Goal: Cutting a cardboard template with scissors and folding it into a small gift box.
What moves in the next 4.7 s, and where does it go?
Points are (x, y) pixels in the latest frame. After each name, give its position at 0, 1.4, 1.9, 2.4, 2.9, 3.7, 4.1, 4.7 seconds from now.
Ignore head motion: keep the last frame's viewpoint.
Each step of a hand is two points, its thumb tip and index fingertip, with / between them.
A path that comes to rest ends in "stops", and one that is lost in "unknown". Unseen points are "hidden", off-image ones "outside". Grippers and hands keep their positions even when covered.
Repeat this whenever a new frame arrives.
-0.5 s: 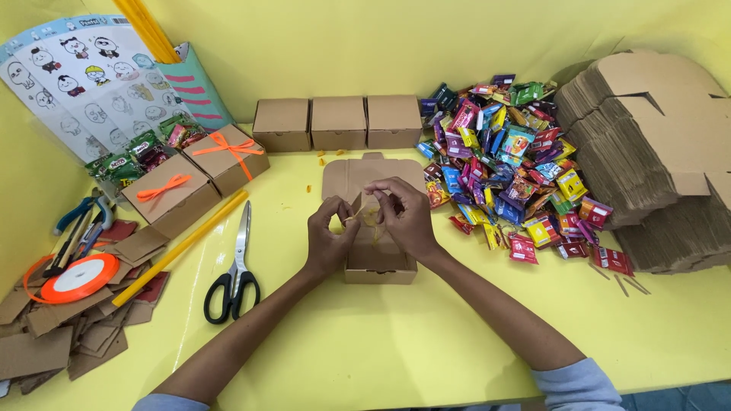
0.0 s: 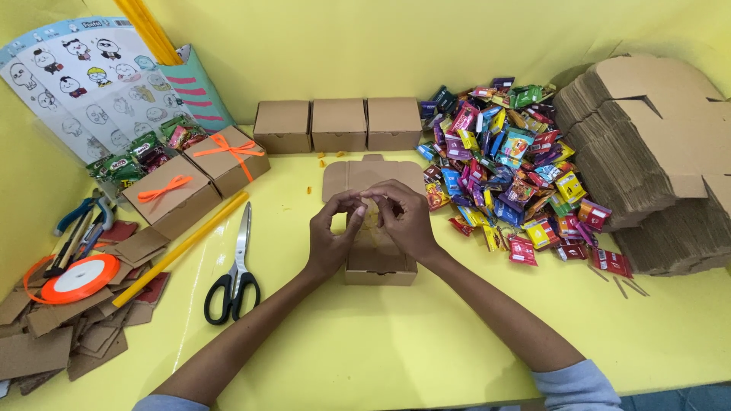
left hand: (362, 208)/(359, 193) (362, 208)/(363, 204) (358, 204)/(363, 206) (358, 205)/(359, 211) (356, 211)/(349, 220) (360, 207)/(358, 209) (351, 204)/(354, 213) (337, 198)/(345, 197)
right hand: (373, 193)/(364, 194) (367, 205)/(356, 197) (365, 211)/(352, 195) (363, 204)/(362, 198) (375, 195)/(369, 192) (363, 203)/(360, 199) (368, 196)/(362, 193) (373, 195)/(364, 190)

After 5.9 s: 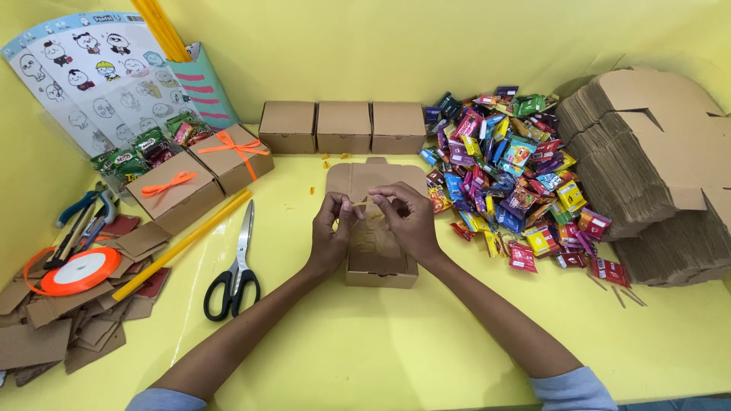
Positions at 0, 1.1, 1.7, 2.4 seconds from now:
left hand: (346, 202)/(353, 208) (368, 211)/(365, 194) (371, 209)/(369, 209) (361, 206)/(361, 212)

